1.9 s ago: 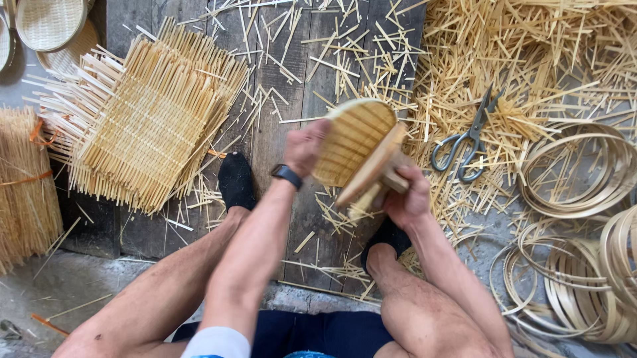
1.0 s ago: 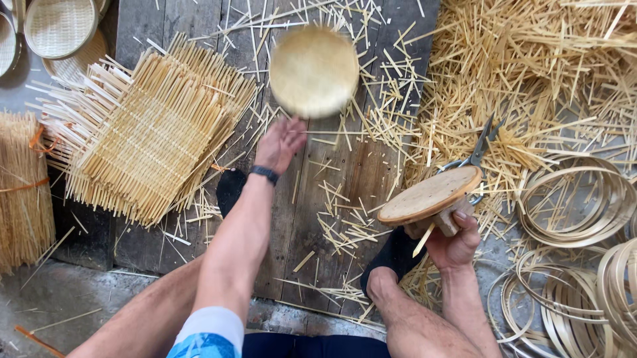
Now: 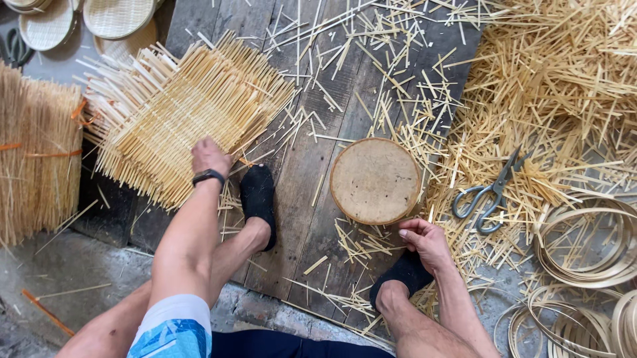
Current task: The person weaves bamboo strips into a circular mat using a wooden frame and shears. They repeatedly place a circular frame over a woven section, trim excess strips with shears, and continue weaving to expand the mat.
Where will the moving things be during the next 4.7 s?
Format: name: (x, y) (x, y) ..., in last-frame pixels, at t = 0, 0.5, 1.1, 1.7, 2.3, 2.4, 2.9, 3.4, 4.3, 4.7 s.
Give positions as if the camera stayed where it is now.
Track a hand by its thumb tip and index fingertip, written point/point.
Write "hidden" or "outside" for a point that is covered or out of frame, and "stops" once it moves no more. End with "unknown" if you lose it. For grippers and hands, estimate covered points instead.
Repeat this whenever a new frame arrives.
woven bamboo mat: (189, 124) (178, 118) (385, 183) (388, 180) (396, 176) (395, 177) (400, 175) (401, 179) (392, 209) (392, 209)
bamboo hoop: hidden hidden hidden hidden hidden (597, 246) outside outside (430, 210) (424, 237)
left hand: (229, 156)/(208, 137) (189, 113)/(192, 109) (364, 232)/(379, 222) (350, 211)/(384, 193) (360, 217)/(390, 192) (361, 218)/(391, 193) (361, 218)/(391, 190) (367, 223)/(396, 191) (365, 134)/(379, 154) (398, 190)/(416, 192)
right hand: (398, 231)/(399, 225) (418, 224)/(412, 221) (432, 205)/(435, 193) (431, 205)/(433, 191) (535, 245)/(566, 238) (532, 249)/(545, 245) (602, 262)/(609, 253) outside (541, 179)/(513, 204) (433, 225)/(464, 201)

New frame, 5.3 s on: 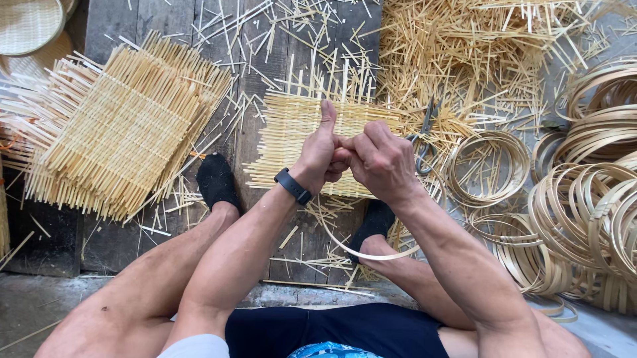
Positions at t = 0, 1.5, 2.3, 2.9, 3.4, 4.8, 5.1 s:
woven bamboo mat: (323, 142) (323, 142) (323, 142) (323, 142) (337, 102) (331, 111) (338, 105)
bamboo hoop: (366, 199) (318, 144) (317, 140) (320, 147) (330, 132) (320, 143) (325, 141)
left hand: (325, 103)/(338, 156) (277, 145)/(275, 132) (278, 141)/(273, 135) (282, 146)/(276, 139) (325, 92)/(326, 90) (321, 96)/(315, 100) (297, 87)/(290, 87)
right hand: (339, 149)/(355, 146) (359, 147)/(362, 144) (358, 144)/(361, 141) (357, 148)/(362, 147) (304, 174)/(303, 141) (349, 91)/(347, 113) (304, 92)/(310, 103)

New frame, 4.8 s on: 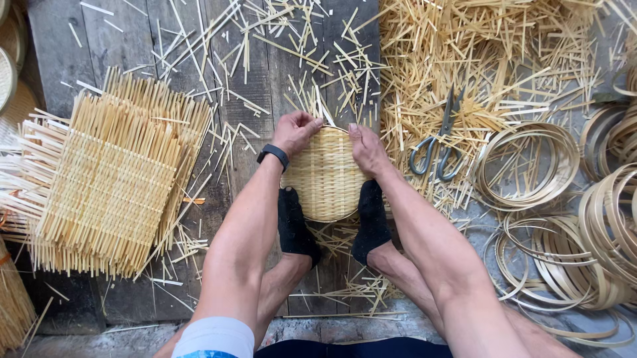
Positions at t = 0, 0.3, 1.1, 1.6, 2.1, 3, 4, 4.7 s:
woven bamboo mat: (326, 171) (332, 177) (334, 181) (335, 201) (326, 187) (327, 186) (334, 193) (334, 192)
metal shears: (442, 138) (442, 138) (442, 138) (434, 156) (442, 172) (436, 151) (390, 172) (382, 168)
left hand: (322, 119)/(316, 122) (291, 120)/(284, 119) (330, 155)/(322, 132) (300, 242)/(314, 231) (336, 206)/(304, 161) (332, 203)/(307, 158) (326, 213)/(341, 165) (327, 213)/(349, 168)
right hand: (354, 113)/(354, 134) (300, 125)/(310, 129) (446, 162)/(454, 154) (417, 184)/(431, 179) (442, 197)/(439, 191) (425, 169)/(430, 170) (406, 171)/(413, 167) (399, 175)/(415, 165)

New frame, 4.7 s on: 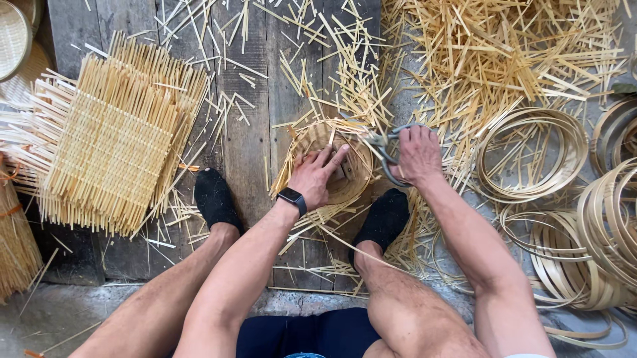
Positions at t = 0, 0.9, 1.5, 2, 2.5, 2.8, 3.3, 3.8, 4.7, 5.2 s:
metal shears: (380, 144) (387, 135) (393, 152) (395, 150) (391, 146) (390, 144) (389, 144) (386, 141) (381, 144) (397, 121)
left hand: (322, 187)/(344, 142) (339, 194)/(341, 155) (346, 189)/(325, 138) (348, 193)/(340, 143) (337, 199)/(349, 152) (349, 175)/(325, 132) (348, 180)/(334, 140) (342, 194)/(345, 155) (337, 197)/(345, 185) (338, 202)/(342, 196)
right hand: (400, 153)/(417, 143) (400, 158)/(420, 137) (407, 160)/(415, 155) (404, 155)/(414, 147) (402, 151)/(414, 144) (405, 148)/(411, 145) (400, 149)/(408, 144) (402, 149)/(411, 141) (406, 147)/(405, 141) (435, 123)/(418, 112)

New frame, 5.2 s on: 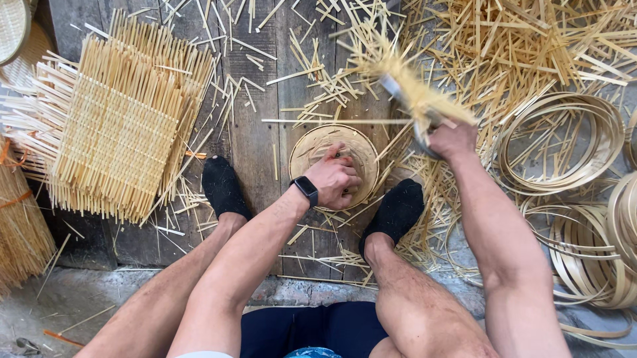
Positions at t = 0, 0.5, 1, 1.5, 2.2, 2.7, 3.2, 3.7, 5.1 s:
round wooden mold with handle: (334, 165) (338, 172) (341, 175) (339, 174) (334, 148) (360, 152) (371, 166) (409, 171) (342, 140)
woven bamboo mat: (334, 165) (338, 168) (343, 172) (339, 173) (334, 147) (351, 145) (299, 150) (262, 28) hidden
bamboo hoop: (334, 165) (338, 168) (343, 172) (339, 173) (334, 147) (351, 145) (299, 150) (262, 28) hidden
metal shears: (413, 111) (463, 110) stops
left hand: (347, 195)/(352, 189) (338, 128)/(331, 121) (347, 128)/(344, 120) (304, 157)/(296, 156) (311, 176)/(315, 176) (335, 149)/(333, 132) (253, 134)/(264, 141) (238, 92)/(242, 93) (168, 165)/(158, 164)
right hand: (454, 113)/(436, 101) (384, 159)/(389, 152) (377, 161)/(386, 158) (378, 171)/(384, 170) (361, 173)/(362, 179) (353, 168)/(380, 144) (385, 186)/(386, 158) (426, 187)/(426, 167) (379, 167)/(373, 172)

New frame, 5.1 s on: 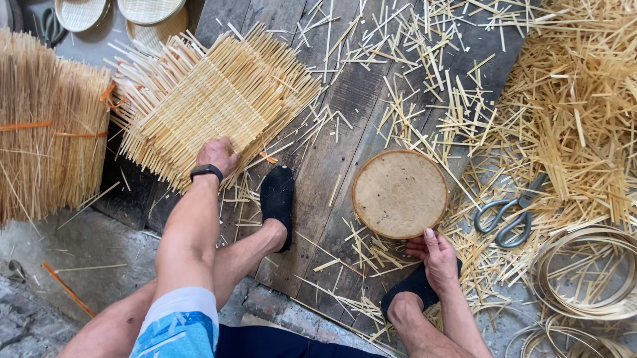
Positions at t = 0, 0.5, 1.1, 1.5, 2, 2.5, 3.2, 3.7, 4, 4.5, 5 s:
woven bamboo mat: (207, 111) (295, 67) (416, 198) (419, 192) (419, 185) (424, 208) stops
bamboo hoop: hidden hidden hidden hidden (615, 268) outside (443, 235) (429, 235) (412, 194) (407, 187) (405, 182)
left hand: (235, 156)/(226, 152) (273, 127)/(280, 107) (380, 238)/(401, 210) (373, 228)/(411, 202) (379, 236)/(408, 199) (458, 293)/(484, 302) (388, 171)/(385, 195) (382, 170)/(373, 190) (358, 157)/(359, 160) (363, 171)/(368, 155) (362, 169)/(364, 156)
right hand: (429, 231)/(418, 232) (464, 226)/(452, 220) (453, 218)/(451, 211) (495, 230)/(490, 219) (564, 271)/(561, 269) outside (553, 221)/(509, 231) (532, 217)/(517, 247) (468, 219)/(476, 211) (454, 205)/(460, 199) (453, 200)/(457, 196)

